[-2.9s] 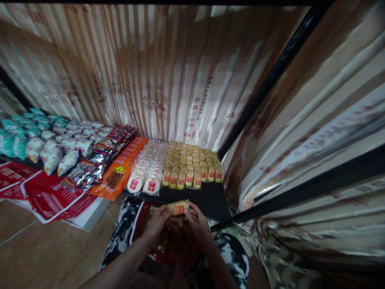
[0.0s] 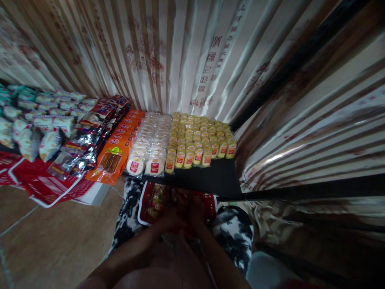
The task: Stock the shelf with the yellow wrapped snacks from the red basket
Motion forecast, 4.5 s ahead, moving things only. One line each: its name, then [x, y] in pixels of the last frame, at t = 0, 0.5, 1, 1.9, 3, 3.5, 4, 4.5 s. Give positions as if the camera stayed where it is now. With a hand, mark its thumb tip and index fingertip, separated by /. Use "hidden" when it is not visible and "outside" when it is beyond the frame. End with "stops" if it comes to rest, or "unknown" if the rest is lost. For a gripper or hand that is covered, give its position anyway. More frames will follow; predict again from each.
yellow wrapped snack: hidden hidden [192, 202] [199, 199] [214, 182] [220, 161] [215, 158] [215, 158]
left hand: [181, 220]/[181, 217] [184, 208]/[185, 199] [190, 209]/[184, 202] [199, 203]/[197, 196] [217, 190]/[208, 189] [225, 184]/[222, 171] [219, 179]/[215, 168] [215, 181]/[218, 173]
right hand: [188, 212]/[188, 203] [192, 211]/[187, 198] [203, 212]/[200, 194] [209, 212]/[204, 201] [222, 187]/[221, 181] [228, 163]/[229, 155] [222, 158]/[222, 157] [222, 159]/[222, 158]

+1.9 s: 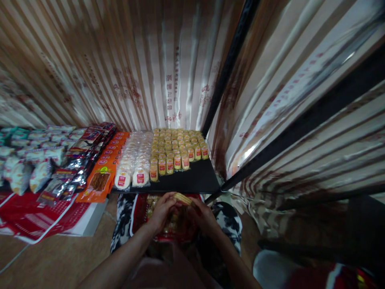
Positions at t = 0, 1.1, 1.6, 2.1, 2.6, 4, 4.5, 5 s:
yellow wrapped snack: [182, 198] [193, 181] [198, 162] [194, 161] stops
left hand: [178, 198]/[178, 195] [192, 185]/[188, 187] [200, 180]/[198, 170] [196, 177]/[194, 169] [194, 180]/[196, 173] unknown
right hand: [190, 207]/[187, 199] [196, 182]/[198, 179] [201, 162]/[202, 156] [196, 159]/[197, 158] [196, 160]/[197, 160] unknown

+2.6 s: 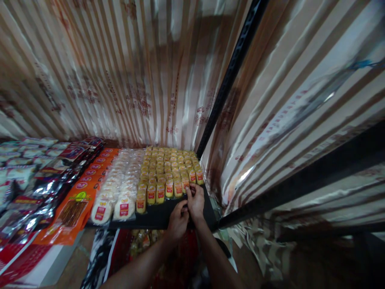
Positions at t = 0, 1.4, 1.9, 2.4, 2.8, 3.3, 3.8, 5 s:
yellow wrapped snack: hidden hidden hidden hidden [180, 238] [195, 212] [199, 184] [193, 183]

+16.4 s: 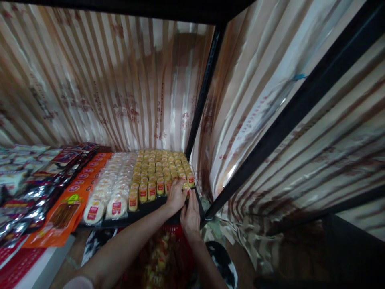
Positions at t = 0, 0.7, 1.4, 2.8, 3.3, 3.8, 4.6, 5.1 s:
yellow wrapped snack: [186, 189] [193, 181] stops
yellow wrapped snack: hidden hidden hidden hidden hidden hidden [166, 235] [181, 196]
left hand: [184, 190]/[187, 182] [191, 181]/[194, 177] [190, 182]/[193, 178] unknown
right hand: [186, 206]/[190, 190] [192, 200]/[195, 186] [189, 198]/[192, 184] unknown

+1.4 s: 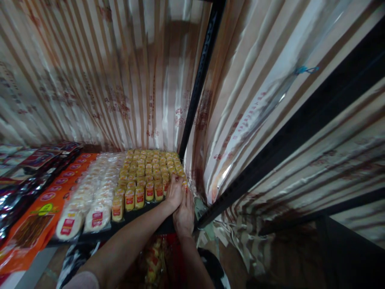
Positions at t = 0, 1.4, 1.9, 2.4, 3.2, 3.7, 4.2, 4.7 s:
yellow wrapped snack: hidden hidden hidden hidden [153, 250] [171, 203] [174, 190] [176, 190]

